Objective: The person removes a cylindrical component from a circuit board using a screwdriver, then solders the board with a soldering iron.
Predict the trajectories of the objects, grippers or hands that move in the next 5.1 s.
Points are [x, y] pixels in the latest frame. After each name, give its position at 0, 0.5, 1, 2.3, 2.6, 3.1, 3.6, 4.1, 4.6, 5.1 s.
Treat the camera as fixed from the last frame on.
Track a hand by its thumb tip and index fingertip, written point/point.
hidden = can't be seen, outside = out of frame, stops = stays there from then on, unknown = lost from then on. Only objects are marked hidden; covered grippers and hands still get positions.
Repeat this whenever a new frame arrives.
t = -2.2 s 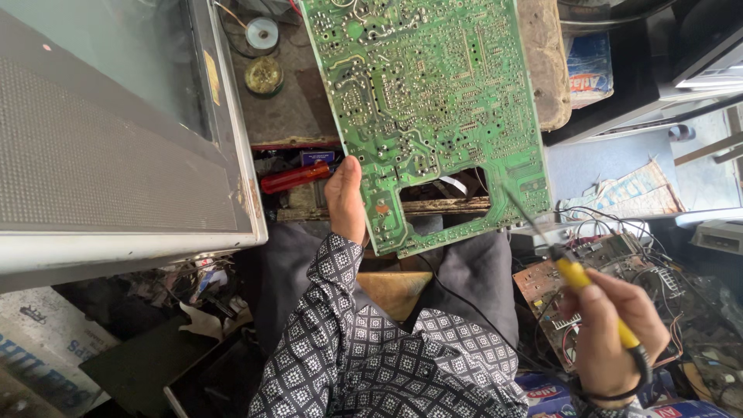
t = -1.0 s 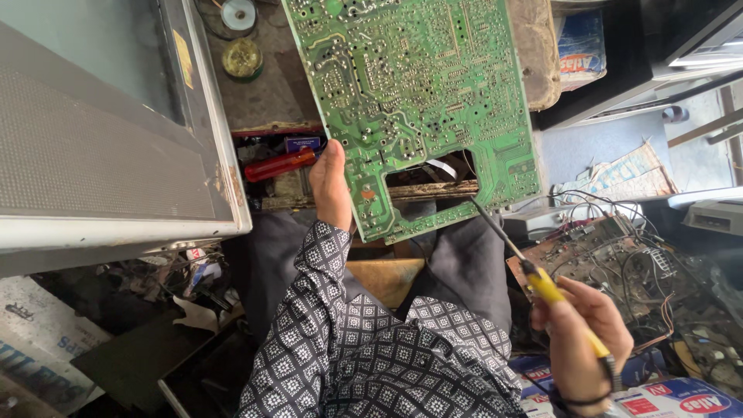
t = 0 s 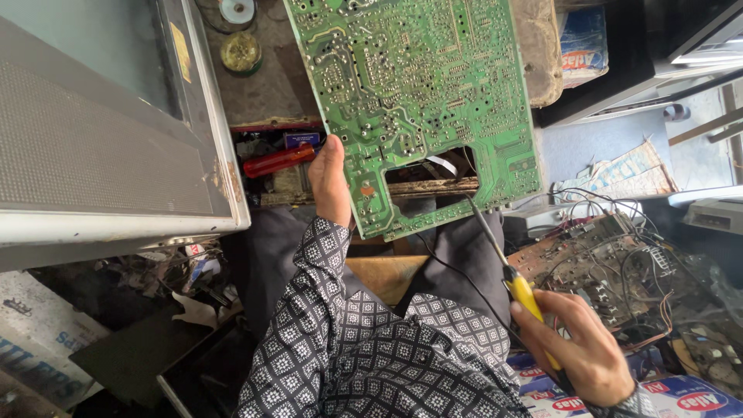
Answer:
yellow-handled soldering iron: [520, 291] [513, 288] [535, 292] [311, 52] [302, 47] [299, 49] [306, 44] [475, 180] [471, 198] [464, 206]
green circuit board: [413, 85] [413, 85] [417, 83] [430, 76] stops
left hand: [331, 136]/[355, 130] [331, 137]/[355, 133] [333, 139]/[355, 133] [351, 130]/[371, 122] [350, 130]/[371, 120] [351, 129]/[375, 127] [351, 132]/[375, 124] [352, 138]/[375, 137] [350, 138]/[373, 141] [349, 139]/[373, 145]
right hand: [522, 331]/[514, 304] [519, 336]/[508, 306] [537, 317]/[546, 295] [320, 65]/[318, 43] [311, 48]/[312, 29] [307, 49]/[307, 33] [324, 49]/[321, 32] [495, 193]/[494, 175] [495, 208]/[488, 194] [477, 220]/[479, 205]

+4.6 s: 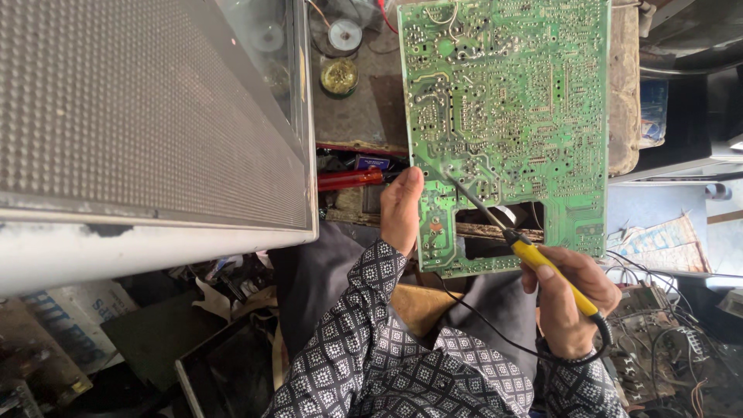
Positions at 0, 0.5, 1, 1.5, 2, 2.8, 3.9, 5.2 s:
yellow-handled soldering iron: [526, 252] [519, 259] [522, 254] [522, 253] [507, 263] [507, 264] [500, 263] [509, 257]
left hand: [415, 171]/[434, 177] [414, 172]/[433, 181] [413, 172]/[433, 182] [413, 171]/[434, 177] [411, 171]/[431, 183] [408, 171]/[432, 170] [410, 170]/[432, 170] [410, 167]/[425, 192]
right hand: [550, 267]/[544, 252] [530, 276]/[535, 261] [545, 270]/[537, 253] [543, 269]/[535, 251] [522, 280]/[523, 265] [522, 281]/[524, 263] [498, 289]/[508, 264] [513, 276]/[528, 255]

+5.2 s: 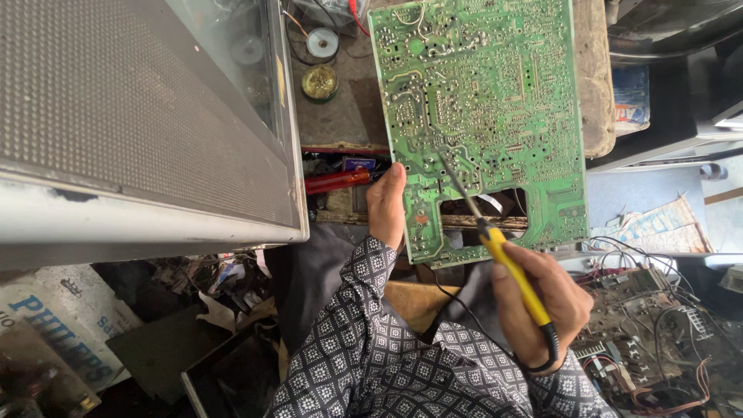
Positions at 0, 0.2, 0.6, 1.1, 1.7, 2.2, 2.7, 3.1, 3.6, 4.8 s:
yellow-handled soldering iron: [495, 243] [496, 241] [507, 233] [508, 235] [484, 249] [473, 251] [495, 245] [495, 242] [498, 240] [511, 220]
left hand: [397, 164]/[414, 188] [395, 168]/[417, 180] [393, 169]/[417, 168] [392, 171]/[418, 174] [389, 170]/[415, 173] [389, 170]/[412, 176] [391, 168]/[415, 173] [391, 168]/[415, 176] [390, 170]/[414, 172] [384, 171]/[408, 175]
right hand: [500, 261]/[512, 239] [510, 259]/[515, 238] [528, 246]/[520, 230] [532, 249]/[521, 232] [492, 266]/[496, 251] [481, 270]/[488, 255] [516, 260]/[514, 244] [514, 254]/[510, 240] [517, 254]/[512, 239] [529, 232]/[526, 216]

